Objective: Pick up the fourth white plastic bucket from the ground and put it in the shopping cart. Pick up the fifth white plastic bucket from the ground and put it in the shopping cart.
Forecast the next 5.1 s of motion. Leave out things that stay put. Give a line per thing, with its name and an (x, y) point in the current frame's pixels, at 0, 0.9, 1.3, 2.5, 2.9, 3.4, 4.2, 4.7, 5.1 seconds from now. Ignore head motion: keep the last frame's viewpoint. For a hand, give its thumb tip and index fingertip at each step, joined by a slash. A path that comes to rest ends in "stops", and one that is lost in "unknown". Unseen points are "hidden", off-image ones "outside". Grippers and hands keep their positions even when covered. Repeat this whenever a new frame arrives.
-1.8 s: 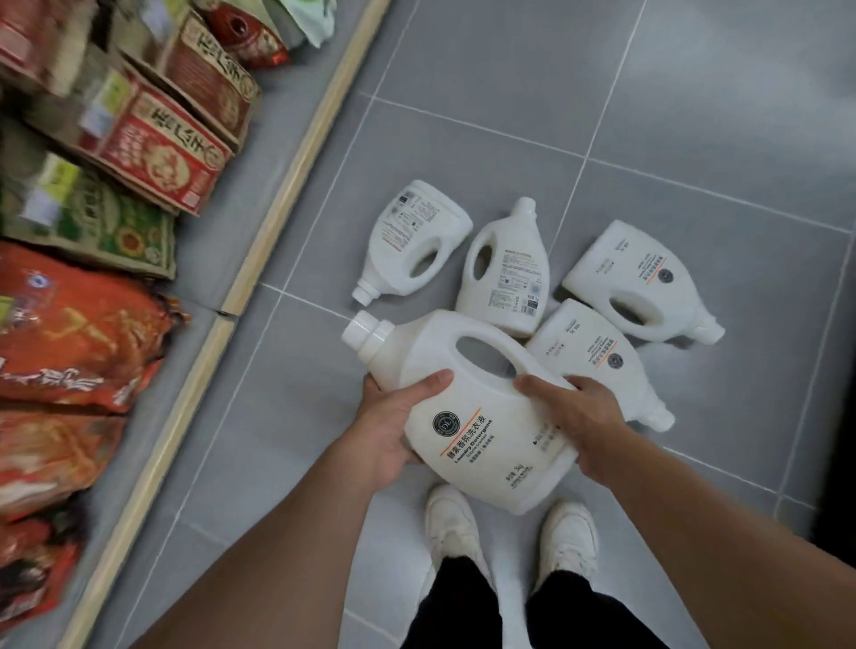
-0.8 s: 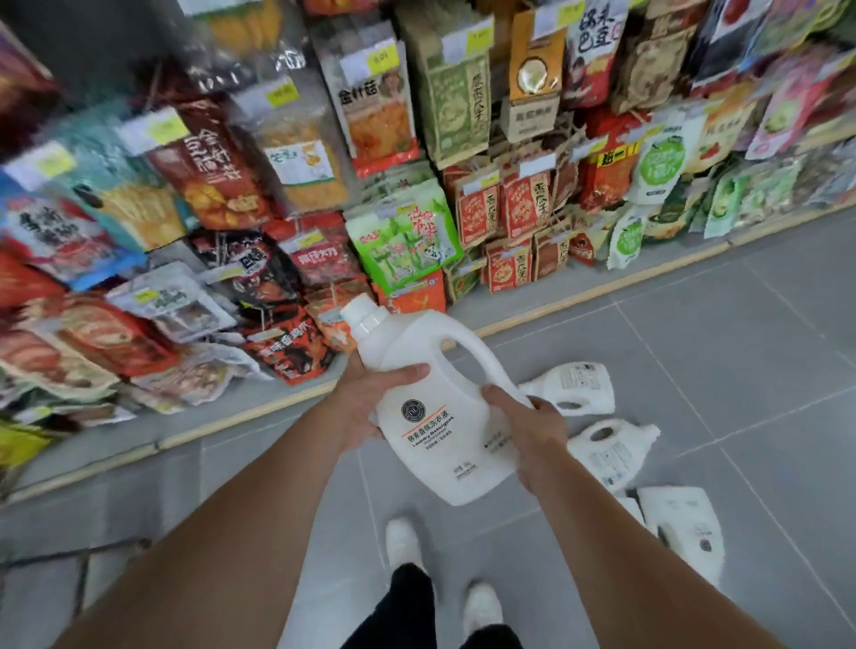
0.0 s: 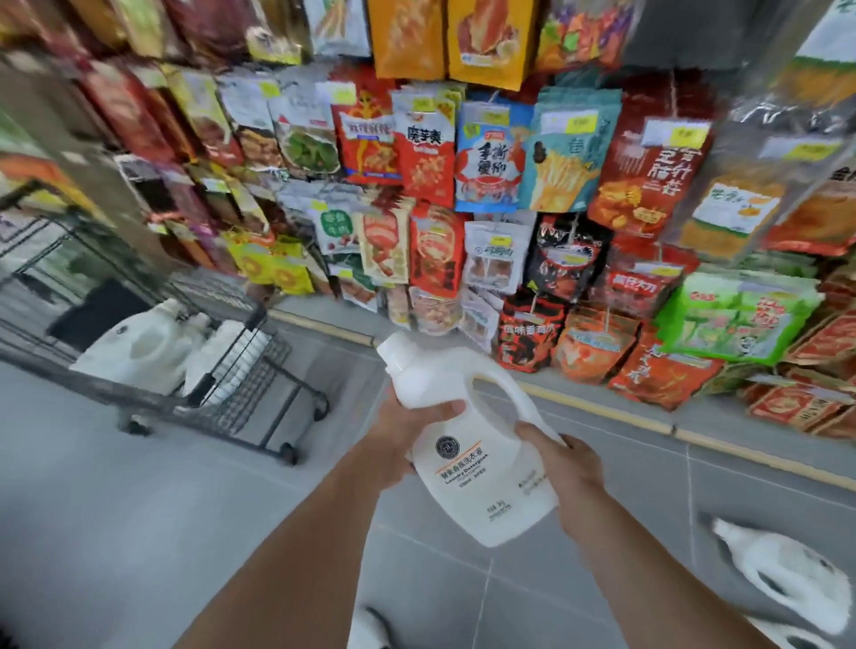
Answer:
white plastic detergent jug: (471, 444) (230, 384) (200, 343) (195, 375) (202, 388) (206, 390) (212, 386) (212, 386) hidden
left hand: (465, 413)/(432, 385) (172, 344)/(165, 325) (143, 287)/(142, 280) (170, 312)/(190, 308) (186, 332)/(200, 325) (193, 335)/(201, 332) (163, 291)/(156, 292) (203, 311)/(196, 311) (297, 330)/(297, 330)
right hand: (514, 429)/(528, 444) (213, 355)/(244, 383) (195, 311)/(208, 337) (185, 344)/(180, 376) (200, 361)/(195, 392) (192, 367)/(214, 373) (195, 329)/(191, 333) (254, 347)/(256, 354) (355, 408)/(343, 400)

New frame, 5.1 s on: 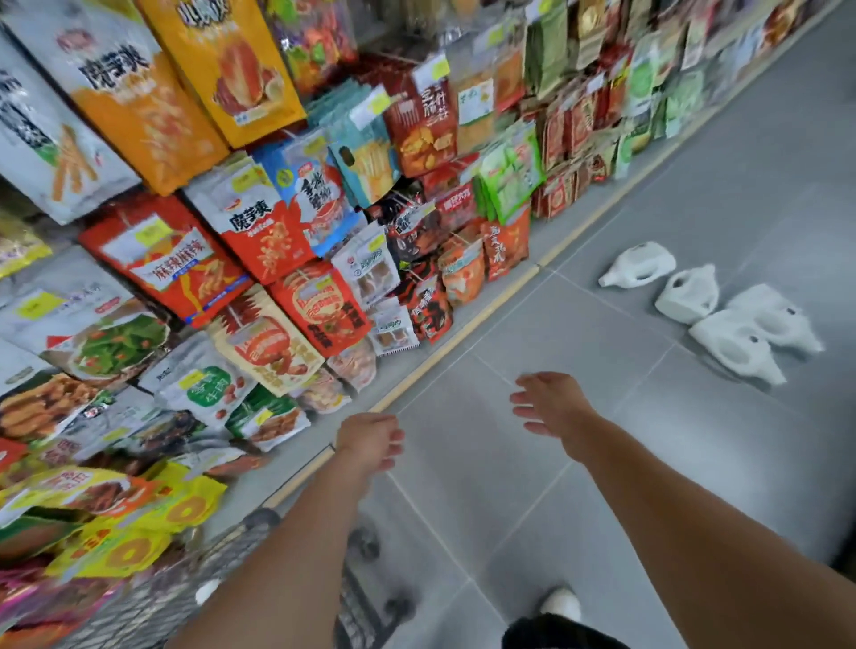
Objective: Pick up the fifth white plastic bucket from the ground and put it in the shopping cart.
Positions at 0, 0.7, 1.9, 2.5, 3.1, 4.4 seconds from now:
white plastic detergent jug: (641, 265) (641, 265) (641, 265) (641, 265) (637, 263) (662, 96)
left hand: (394, 425)/(398, 422) (564, 283)/(570, 284) (651, 164)/(649, 166) (638, 245)/(616, 249) (637, 260)/(624, 266) (669, 94)/(654, 106)
right hand: (526, 385)/(513, 393) (692, 251)/(684, 257) (711, 174)/(715, 185) (659, 245)/(673, 255) (651, 246)/(664, 261) (672, 56)/(679, 79)

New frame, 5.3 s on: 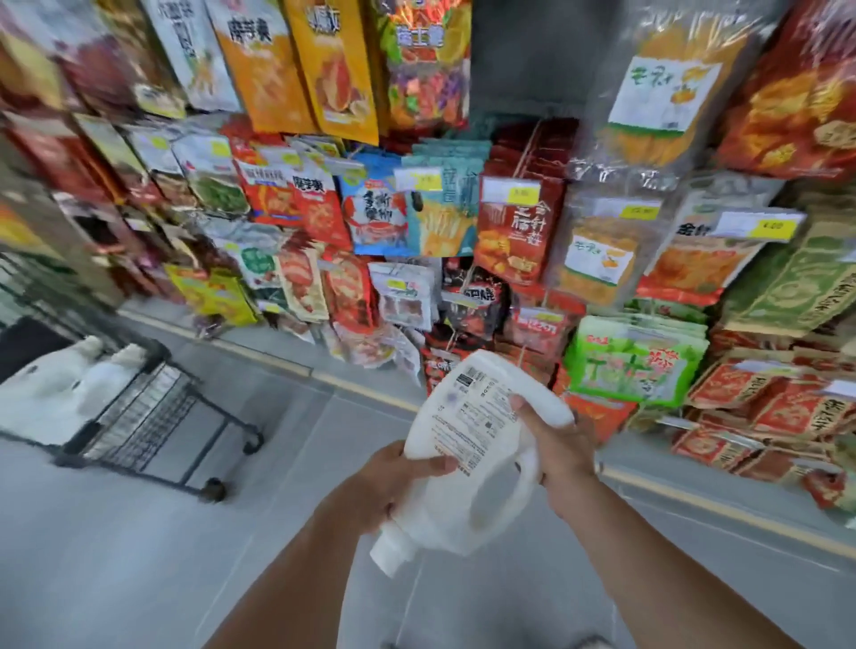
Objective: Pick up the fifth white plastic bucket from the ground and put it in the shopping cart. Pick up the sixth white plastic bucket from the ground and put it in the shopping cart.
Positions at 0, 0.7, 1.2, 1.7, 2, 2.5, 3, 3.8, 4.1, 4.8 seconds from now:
white plastic detergent jug: (471, 455) (167, 463) (66, 407) (26, 356) (6, 336) (13, 344) (27, 345) (46, 341) stops
left hand: (457, 472)/(448, 456) (134, 478)/(142, 477) (28, 414)/(44, 421) outside/(2, 361) outside outside outside/(12, 352) outside (10, 290)/(13, 300) (136, 335)/(123, 344)
right hand: (511, 397)/(553, 407) (179, 391)/(252, 388) (73, 348)/(146, 350) (49, 311)/(103, 315) (27, 294)/(85, 309) (29, 310)/(69, 327) (31, 308)/(72, 328) (41, 304)/(53, 304) (58, 294)/(54, 290) (176, 371)/(185, 368)

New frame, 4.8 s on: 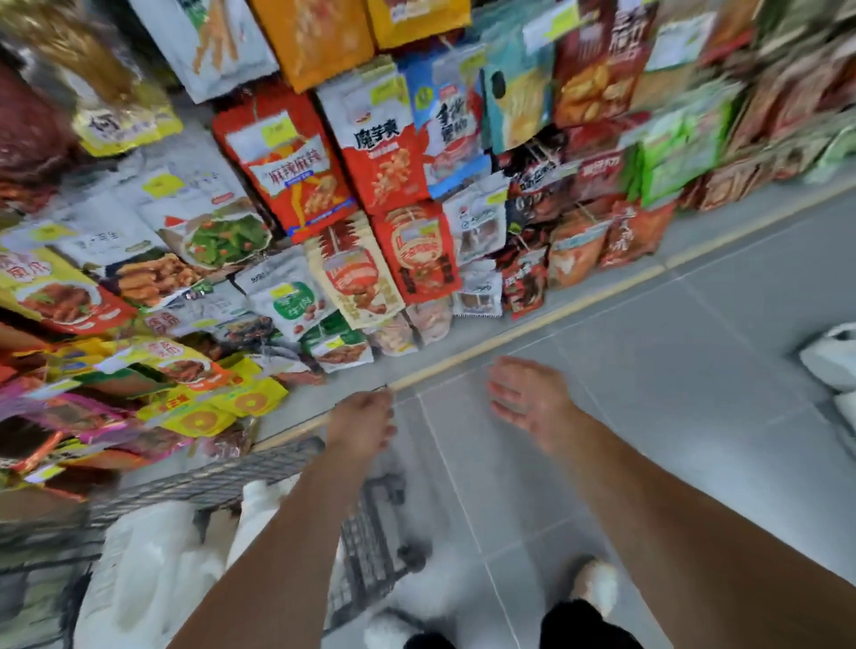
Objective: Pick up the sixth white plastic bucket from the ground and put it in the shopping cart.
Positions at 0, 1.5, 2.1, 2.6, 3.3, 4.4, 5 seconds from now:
left hand: (392, 390)/(395, 407) outside outside outside outside outside outside
right hand: (498, 371)/(496, 363) outside outside outside outside outside outside

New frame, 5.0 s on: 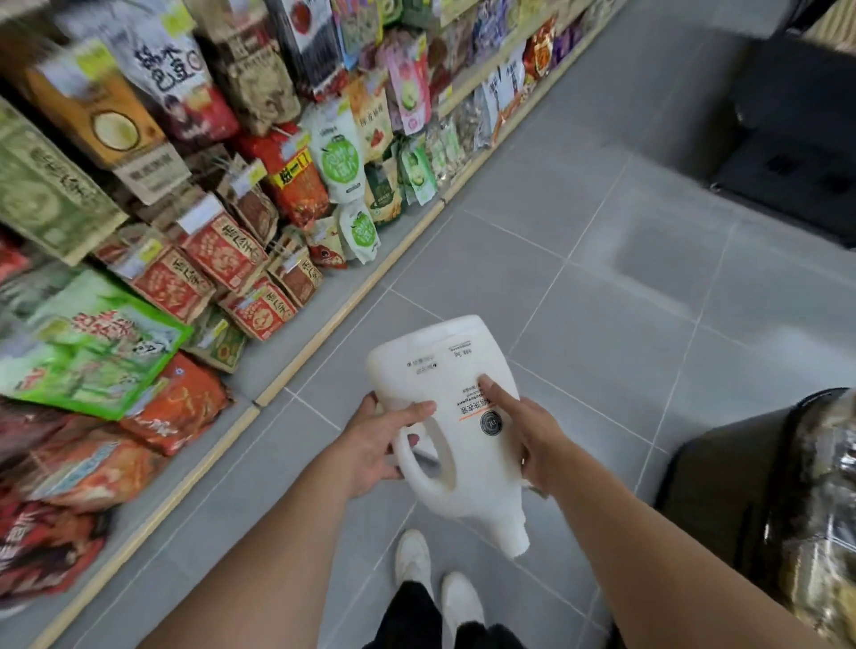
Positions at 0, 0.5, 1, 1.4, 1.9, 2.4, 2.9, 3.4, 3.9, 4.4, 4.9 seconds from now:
white plastic detergent jug: (455, 426) (284, 536) outside outside hidden hidden hidden hidden hidden hidden hidden
left hand: (439, 410)/(408, 395) (236, 526)/(201, 514) outside outside unknown
right hand: (473, 384)/(473, 402) (274, 472)/(298, 480) outside outside unknown

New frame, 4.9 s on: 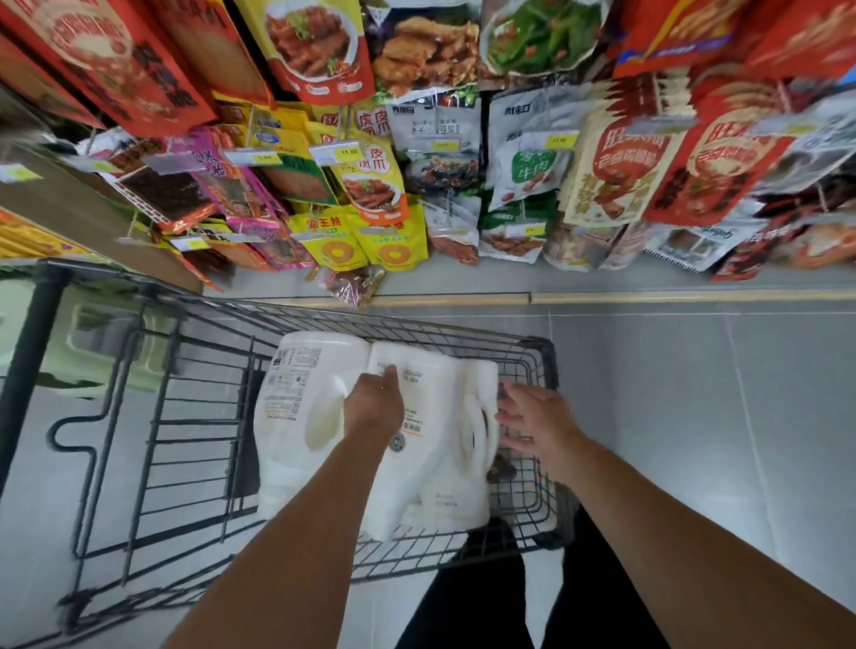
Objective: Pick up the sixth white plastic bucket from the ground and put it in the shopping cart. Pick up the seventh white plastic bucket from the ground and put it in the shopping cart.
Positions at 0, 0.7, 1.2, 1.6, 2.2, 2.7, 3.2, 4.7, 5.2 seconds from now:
left hand: (389, 363)/(385, 384) (627, 429)/(638, 442) outside outside outside outside outside outside outside
right hand: (502, 386)/(500, 393) (829, 464)/(822, 460) outside outside outside outside outside outside outside

